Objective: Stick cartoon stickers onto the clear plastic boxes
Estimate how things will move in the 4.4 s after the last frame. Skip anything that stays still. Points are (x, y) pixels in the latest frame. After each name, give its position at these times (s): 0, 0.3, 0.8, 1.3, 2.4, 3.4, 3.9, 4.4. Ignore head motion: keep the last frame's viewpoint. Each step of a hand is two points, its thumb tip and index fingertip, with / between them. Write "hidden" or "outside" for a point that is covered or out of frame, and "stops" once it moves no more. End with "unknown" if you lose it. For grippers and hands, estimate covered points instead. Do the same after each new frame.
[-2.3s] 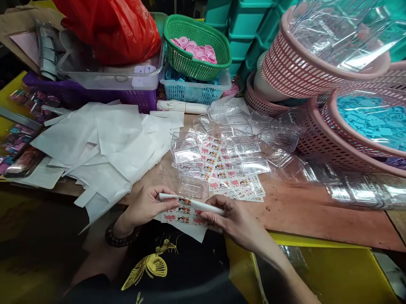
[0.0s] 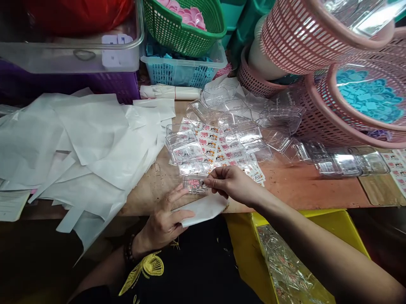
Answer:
cartoon sticker sheet with white backing: (203, 209) (205, 209) (201, 220) (215, 232) (235, 228) (236, 225) (258, 251) (254, 243)
clear plastic box: (195, 183) (197, 182) (299, 207) hidden hidden hidden hidden hidden
clear plastic box: (193, 167) (193, 167) (193, 167) (193, 167) (199, 190) (202, 197) (209, 203) (206, 198)
left hand: (189, 218)/(195, 214) (188, 209)/(192, 210) (177, 216)/(180, 218) (192, 225)/(195, 228) (194, 213)/(208, 210) (196, 227)/(212, 228) (205, 234)/(224, 235) (205, 230)/(223, 234)
right hand: (197, 179)/(212, 188) (204, 185)/(211, 180) (288, 212)/(280, 192) unknown

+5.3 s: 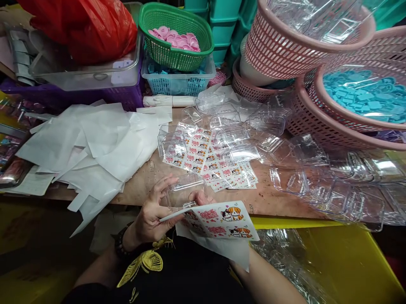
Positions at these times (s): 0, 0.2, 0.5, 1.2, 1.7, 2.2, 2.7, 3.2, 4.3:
cartoon sticker sheet with white backing: (217, 225) (216, 224) (212, 233) (125, 202) (115, 194) (160, 204) (185, 206) (175, 208) (168, 188)
clear plastic box: (186, 191) (185, 191) (182, 189) (91, 148) hidden hidden hidden hidden hidden
left hand: (178, 214)/(189, 214) (177, 213)/(188, 213) (173, 210)/(179, 215) (97, 219)/(109, 221) (97, 209)/(110, 207) (148, 192)/(156, 182) (189, 192)/(192, 187) (179, 192)/(178, 198) (166, 178)/(167, 175)
right hand: (194, 195)/(186, 204) (185, 196)/(180, 199) (193, 193)/(181, 197) (75, 136)/(82, 138) (23, 117)/(36, 121) (155, 191)/(158, 192) (199, 189)/(194, 188) (192, 198)/(181, 201) (171, 144)/(178, 147)

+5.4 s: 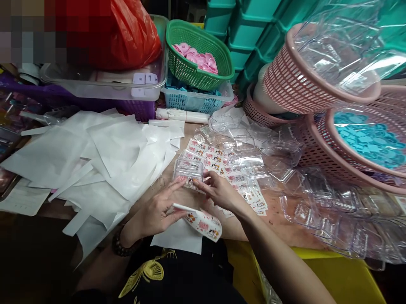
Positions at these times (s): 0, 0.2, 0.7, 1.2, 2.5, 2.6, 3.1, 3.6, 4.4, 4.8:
cartoon sticker sheet with white backing: (189, 226) (189, 224) (192, 226) (193, 222) (193, 225) (196, 212) (204, 220) (200, 213) stops
clear plastic box: (189, 176) (192, 179) (195, 185) (195, 186) (190, 188) (190, 188) (193, 189) stops
cartoon cat sticker: (189, 180) (191, 183) (192, 189) (195, 191) (191, 193) (191, 193) (192, 192) hidden hidden hidden
cartoon cat sticker: hidden hidden hidden hidden (246, 186) (222, 166) (200, 157) (194, 158) (193, 161) (192, 161)
left hand: (185, 210)/(182, 212) (189, 208)/(180, 212) (192, 206)/(183, 213) (193, 205)/(188, 208) (188, 209)/(184, 208) (187, 202)/(185, 200) (197, 212)/(195, 213) (194, 204)/(193, 205) stops
right hand: (191, 176)/(199, 176) (196, 166)/(203, 168) (190, 172)/(192, 163) (193, 169)/(193, 157) (248, 191)/(246, 187) (232, 174)/(230, 171) (204, 157)/(202, 154) (194, 155)/(200, 157) (191, 156)/(197, 158) (191, 158)/(197, 158)

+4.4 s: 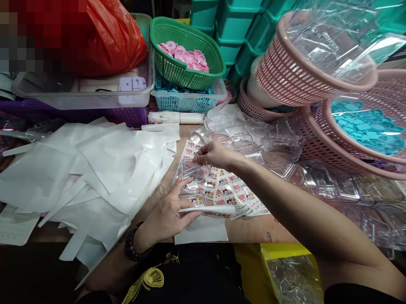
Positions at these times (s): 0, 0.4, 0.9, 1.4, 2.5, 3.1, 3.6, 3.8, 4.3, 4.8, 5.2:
cartoon sticker sheet with white backing: (203, 222) (203, 220) (203, 221) (203, 226) (216, 209) (207, 209) (208, 210) (214, 204) (212, 204) outside (198, 264)
clear plastic box: (193, 172) (193, 172) (195, 175) (200, 181) (191, 168) (191, 163) (187, 165) (190, 165) (187, 167) (186, 179) (186, 179)
clear plastic box: hidden hidden hidden hidden hidden hidden hidden hidden hidden (228, 217) (213, 220)
left hand: (197, 212)/(197, 214) (197, 212)/(195, 214) (197, 212)/(197, 212) (197, 215)/(196, 216) (197, 202)/(200, 201) (193, 198)/(195, 197) (188, 191)/(194, 191) (189, 194)/(195, 192) (188, 194)/(197, 193) (181, 290)/(192, 284) (192, 252)/(185, 247)
right hand: (189, 162)/(195, 163) (189, 164)/(195, 164) (188, 177)/(198, 167) (186, 174)/(196, 168) (191, 161)/(193, 161) (194, 150)/(199, 157) (188, 167)/(193, 155) (198, 155)/(204, 147) (188, 157)/(194, 159) (238, 217)/(232, 209) (222, 217)/(219, 216)

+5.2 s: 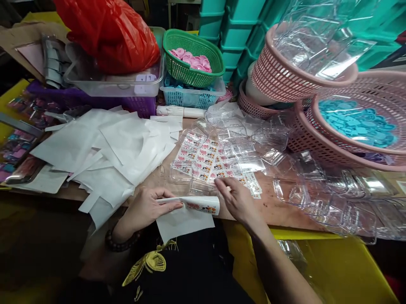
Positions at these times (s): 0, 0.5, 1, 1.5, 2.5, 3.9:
cartoon sticker sheet with white backing: (187, 215) (192, 225) (199, 225) (203, 222) (203, 224) (204, 226)
cartoon cat sticker: hidden hidden (231, 222) (207, 182) (201, 192) (200, 192)
left hand: (183, 204)/(179, 203) (197, 211)/(198, 204) (191, 210)/(188, 213) (192, 214)/(195, 215) (192, 223)/(194, 220) (193, 225)/(194, 223)
right hand: (211, 182)/(210, 188) (210, 207)/(213, 212) (240, 214)/(235, 214) (208, 180)/(215, 182) (202, 185)/(210, 190) (199, 185)/(206, 190)

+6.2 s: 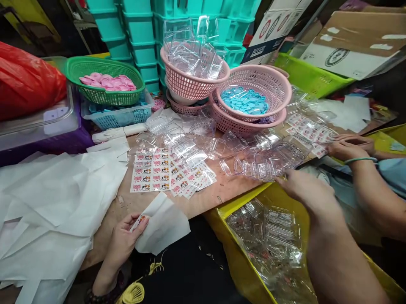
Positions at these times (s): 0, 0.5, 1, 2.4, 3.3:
cartoon sticker sheet with white backing: (160, 224) (161, 226) (180, 222) outside hidden
clear plastic box: hidden hidden hidden (136, 145) (146, 192)
cartoon cat sticker: (140, 222) (139, 225) (169, 210) hidden (145, 194)
left hand: (150, 218)/(148, 216) (148, 220)/(146, 218) (177, 214)/(174, 206) (48, 203)/outside (150, 199)/(144, 181)
right hand: (248, 193)/(247, 190) (201, 166)/(197, 166) (277, 205)/(264, 195) (140, 141)/(144, 118) (148, 192)/(159, 191)

